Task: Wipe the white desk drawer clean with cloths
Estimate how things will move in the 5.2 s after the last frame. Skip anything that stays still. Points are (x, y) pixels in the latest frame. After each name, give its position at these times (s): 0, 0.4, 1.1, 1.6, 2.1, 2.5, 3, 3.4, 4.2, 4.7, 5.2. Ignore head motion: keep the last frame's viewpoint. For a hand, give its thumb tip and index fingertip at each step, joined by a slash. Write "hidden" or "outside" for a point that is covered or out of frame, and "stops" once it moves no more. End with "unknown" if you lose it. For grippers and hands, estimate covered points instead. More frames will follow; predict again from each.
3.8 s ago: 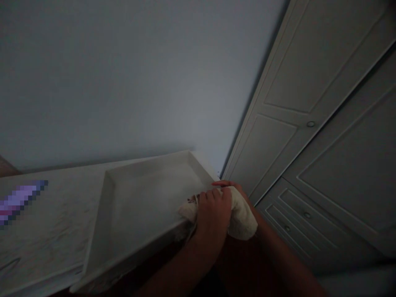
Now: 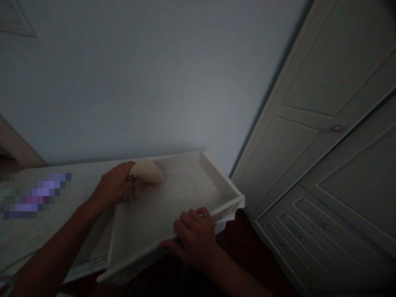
white desk drawer: (170, 206) (173, 208) (178, 206) (172, 207) (172, 208) (171, 204) (173, 202) (176, 199) stops
beige cloth with dark pattern: (141, 177) (157, 191) (194, 175) (167, 204) (166, 182) (163, 156) (173, 168) (189, 164) (190, 163) (198, 166) (219, 191)
left hand: (133, 176)/(137, 166) (156, 178)/(161, 171) (203, 174)/(205, 166) (172, 215)/(184, 209) (164, 176)/(169, 169) (163, 157)/(162, 142) (175, 162)/(172, 157) (195, 158)/(193, 152) (192, 158)/(192, 153) (208, 162)/(209, 161) (224, 190)/(235, 188)
right hand: (158, 246)/(179, 232) (159, 246)/(179, 232) (159, 247)/(179, 232) (159, 248)/(179, 232) (158, 248)/(180, 232) (159, 247)/(180, 233) (162, 245)/(180, 233) (166, 228)/(181, 233) (169, 223)/(181, 231) (173, 222)/(181, 231) (156, 250)/(180, 233)

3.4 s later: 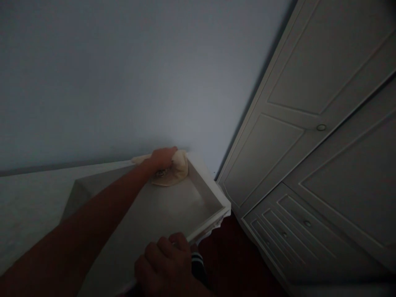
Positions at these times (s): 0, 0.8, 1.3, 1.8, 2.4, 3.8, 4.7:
white desk drawer: (144, 221) (143, 217) (142, 219) (140, 220) (141, 222) (141, 219) (133, 230)
beige cloth with dark pattern: (169, 168) (171, 167) (179, 171) (202, 201) (189, 184) (170, 170) (143, 180)
left hand: (176, 162)/(175, 154) (173, 161)/(173, 156) (191, 166)/(192, 164) (207, 200)/(220, 197) (199, 178)/(199, 173) (175, 164)/(171, 161) (145, 175)/(139, 172)
right hand: (123, 269)/(146, 271) (130, 259)/(146, 269) (134, 259)/(146, 269) outside/(145, 272) outside/(146, 272) (115, 276)/(147, 272) outside/(142, 273)

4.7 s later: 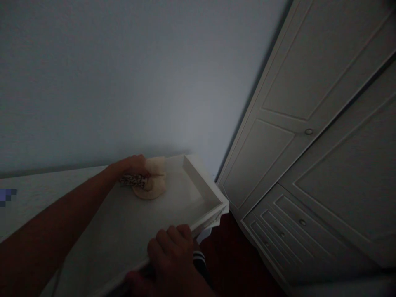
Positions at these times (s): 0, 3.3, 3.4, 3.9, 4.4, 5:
white desk drawer: (144, 219) (148, 208) (148, 208) (148, 204) (149, 205) (150, 206)
beige cloth with dark pattern: (147, 180) (75, 244) (79, 246) (102, 258) (127, 272) (165, 261)
left hand: (149, 176)/(144, 173) (55, 251)/(72, 226) unknown
right hand: (126, 284)/(152, 257) (113, 272)/(145, 249) (115, 270)/(145, 248) (143, 241)/(147, 247) (176, 237)/(188, 218) (189, 219)/(195, 225)

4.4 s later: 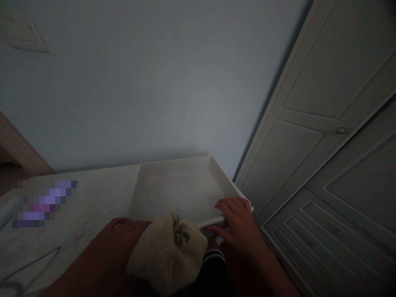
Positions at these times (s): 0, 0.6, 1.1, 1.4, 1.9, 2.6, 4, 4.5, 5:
beige cloth with dark pattern: (167, 252) (198, 246) (177, 243) (178, 247) (176, 247) (216, 237) (175, 250) (188, 248) (166, 240)
left hand: (151, 259)/(160, 241) (183, 242)/(189, 234) (172, 247)/(172, 205) (185, 246)/(183, 229) (160, 252)/(159, 235) (230, 233)/(215, 218) (178, 252)/(173, 238) (187, 254)/(184, 241) (171, 204)/(164, 201)
right hand: (206, 228)/(215, 212) (215, 214)/(221, 220) (208, 231)/(221, 219) (211, 229)/(221, 216) (237, 215)/(236, 206) (241, 215)/(238, 211) (237, 216)/(240, 215) stops

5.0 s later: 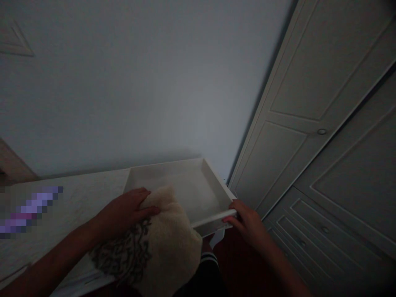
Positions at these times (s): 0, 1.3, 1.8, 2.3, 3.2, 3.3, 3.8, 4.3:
beige cloth with dark pattern: (153, 243) hidden (171, 186) (198, 181) (152, 205) (153, 194) (175, 182) hidden

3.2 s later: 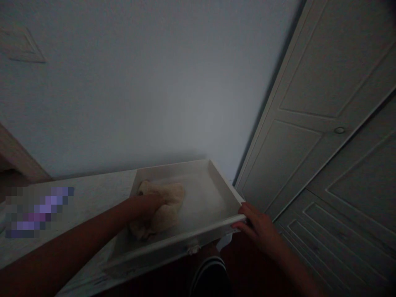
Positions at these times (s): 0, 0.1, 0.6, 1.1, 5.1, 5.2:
beige cloth with dark pattern: (158, 208) (160, 196) (181, 184) hidden (168, 161) (172, 176)
left hand: (149, 229)/(165, 211) (153, 208)/(165, 196) (181, 193)/(184, 182) unknown

